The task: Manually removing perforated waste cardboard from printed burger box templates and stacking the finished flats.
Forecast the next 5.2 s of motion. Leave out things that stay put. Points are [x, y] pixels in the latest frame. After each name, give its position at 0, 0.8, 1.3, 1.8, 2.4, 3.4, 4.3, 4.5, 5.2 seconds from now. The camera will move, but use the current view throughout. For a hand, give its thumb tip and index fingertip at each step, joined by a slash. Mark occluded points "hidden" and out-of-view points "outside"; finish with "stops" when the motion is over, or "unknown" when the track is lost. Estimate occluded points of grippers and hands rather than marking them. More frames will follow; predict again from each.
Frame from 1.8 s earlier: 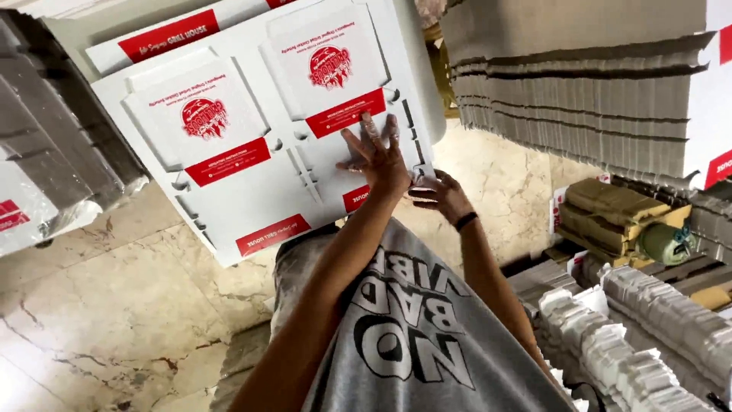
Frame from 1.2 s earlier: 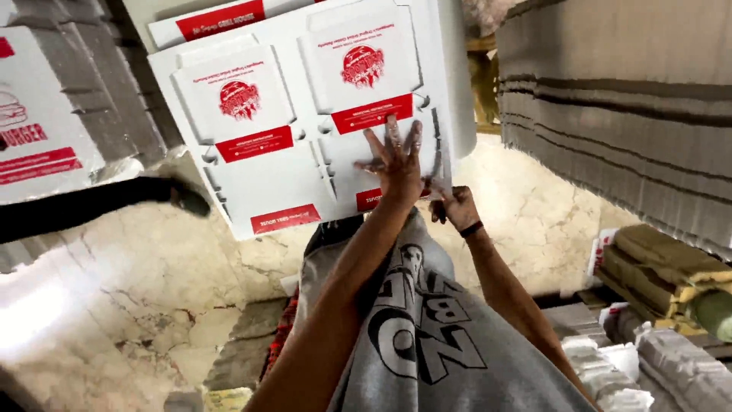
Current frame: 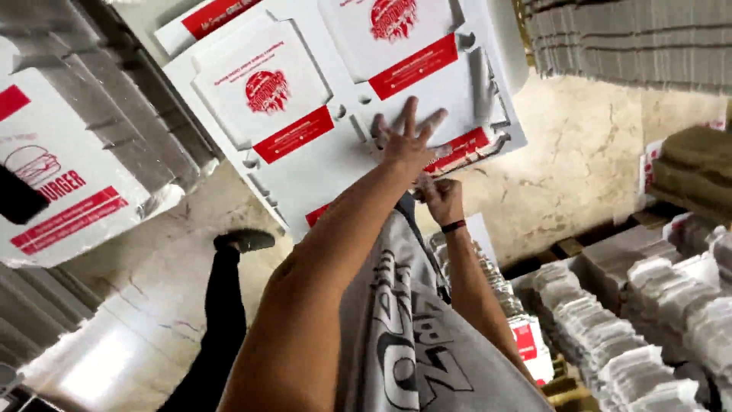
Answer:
white and red box flats: [416, 73] [410, 69] [419, 68] [420, 70] [423, 64] [426, 72] outside outside outside
white cardboard waste frame: [355, 109] [334, 100] [340, 96] [332, 94] [345, 90] [367, 106] [344, 71] stops
left hand: [413, 162]/[422, 159] [400, 148]/[441, 127] [406, 147]/[449, 130] [410, 135]/[462, 111] [438, 155]/[443, 121] [507, 183]/[486, 193] [558, 48]/outside outside outside
right hand: [421, 177]/[417, 194] [383, 181]/[388, 194] [390, 179]/[390, 190] [400, 183]/[386, 195] [474, 154]/[457, 155] [480, 134]/[484, 137] outside outside outside

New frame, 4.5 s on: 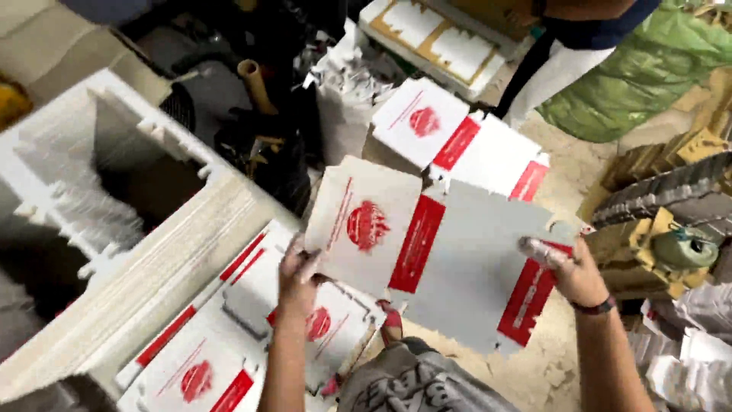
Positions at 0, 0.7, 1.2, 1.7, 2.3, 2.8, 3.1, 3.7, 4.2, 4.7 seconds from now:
white and red box flats: [432, 248] [463, 155] [458, 154] [472, 152] hidden hidden hidden hidden hidden hidden
white and red box flats: [229, 393] [229, 393] [229, 393] [229, 393] [224, 405] [209, 403] [224, 395] stops
white cardboard waste frame: [261, 353] [261, 353] [261, 353] [261, 353] [279, 350] [273, 346] [271, 348] [288, 344] [292, 347] [285, 343]
left hand: [324, 253]/[307, 227] [396, 149]/[381, 103] [389, 127]/[383, 105] [316, 181]/[325, 157] outside outside/[234, 395] [288, 408]/[260, 384] [300, 410]/[266, 375] outside/[267, 374] [300, 409]/[268, 373]
right hand: [543, 253]/[524, 239] [561, 148]/[554, 141] [540, 153]/[536, 156] [565, 216]/[551, 210] [307, 394]/[308, 393] [311, 411]/[313, 410] outside/[316, 408] [322, 397]/[332, 396] [321, 396]/[337, 395] [325, 399]/[322, 404]

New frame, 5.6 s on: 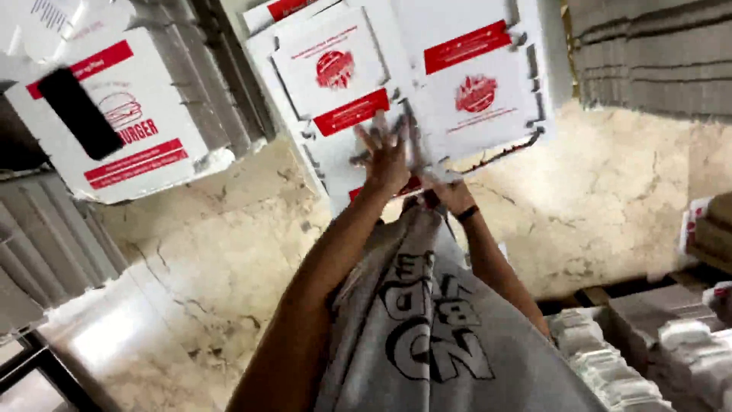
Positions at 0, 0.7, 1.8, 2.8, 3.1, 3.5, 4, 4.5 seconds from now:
white and red box flats: [355, 118] [350, 120] [357, 122] [366, 109] stops
left hand: [398, 172]/[402, 128] [367, 191]/[371, 166] [370, 173]/[396, 166] [309, 164]/[278, 141] [309, 158]/[282, 120] [313, 156]/[288, 109] [307, 162]/[307, 128] [295, 151]/[300, 132]
right hand: [420, 176]/[419, 189] [360, 213]/[356, 215] [353, 212]/[357, 230] [504, 162]/[531, 161] [547, 118]/[578, 105] [549, 117]/[584, 88] [526, 46]/[521, 32] [548, 27]/[530, 14]

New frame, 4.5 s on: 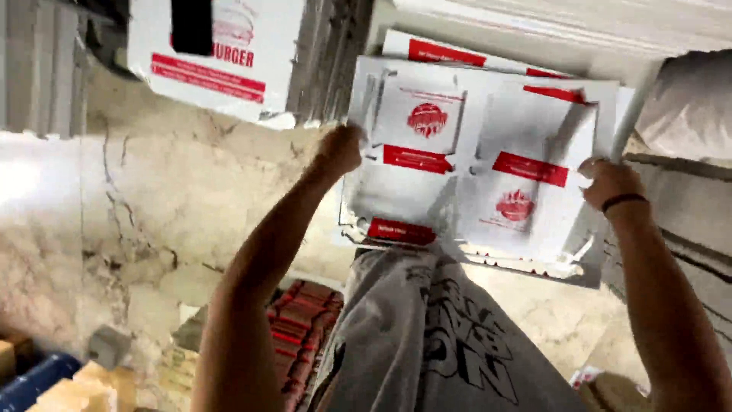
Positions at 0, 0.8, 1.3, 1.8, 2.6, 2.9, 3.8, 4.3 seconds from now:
white and red box flats: [415, 165] [415, 165] [415, 165] [415, 165] [415, 165] [415, 165] [435, 148] [414, 163]
white cardboard waste frame: [467, 167] [471, 159] [499, 174] outside outside outside outside outside
left hand: [352, 155]/[364, 142] [357, 164]/[363, 144] [316, 171]/[340, 145] outside outside outside [463, 91]/[458, 49] [428, 123]/[463, 84]
right hand: [589, 190]/[581, 172] [593, 199]/[579, 179] [720, 244]/[708, 212] outside outside outside [478, 255]/[477, 272] [426, 232]/[417, 238]

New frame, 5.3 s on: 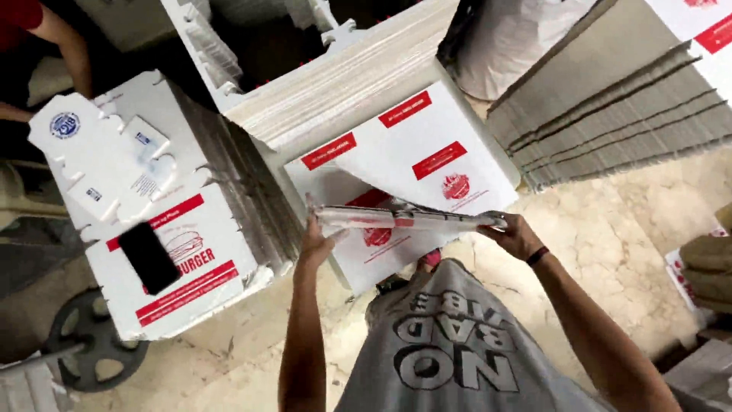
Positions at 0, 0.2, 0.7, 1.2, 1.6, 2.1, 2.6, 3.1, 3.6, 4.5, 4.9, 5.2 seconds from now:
white and red box flats: [403, 217] [406, 220] [408, 220] [404, 215] [540, 142] outside outside outside [727, 30] stops
left hand: [349, 232]/[306, 194] [347, 228]/[321, 183] [345, 233]/[319, 208] [338, 232]/[330, 228] [445, 126]/[437, 106] outside outside outside [577, 21]/outside [374, 258]/[356, 259] [375, 262]/[357, 260] [367, 260]/[346, 254]
right hand: [475, 231]/[473, 221] [476, 234]/[474, 221] [484, 225]/[502, 193] [489, 209]/[487, 206] [662, 161]/[660, 146] outside outside outside outside [495, 173]/[499, 173] [500, 168]/[500, 168] [491, 167]/[495, 165]

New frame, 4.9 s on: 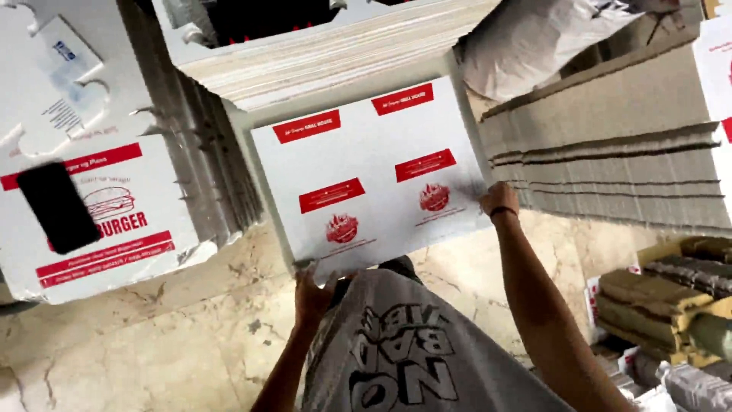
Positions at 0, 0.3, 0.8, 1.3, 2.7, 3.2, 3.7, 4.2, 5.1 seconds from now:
printed two-template cardboard sheets: [377, 181] [377, 180] [375, 180] [374, 210] [376, 178] stops
left hand: [338, 271]/[319, 260] [330, 270]/[308, 256] [301, 261]/[283, 255] [315, 302]/[302, 289] [315, 265]/[292, 257] [315, 266]/[299, 264] [315, 266]/[299, 265] [315, 266]/[297, 261] [312, 267]/[297, 268]
right hand: [487, 197]/[486, 194] [479, 195]/[482, 190] [478, 204]/[474, 204] [475, 241]/[470, 245] [475, 202]/[488, 199] [484, 200]/[486, 200] [485, 205]/[487, 203] [487, 204]/[489, 204] [483, 200]/[483, 195]

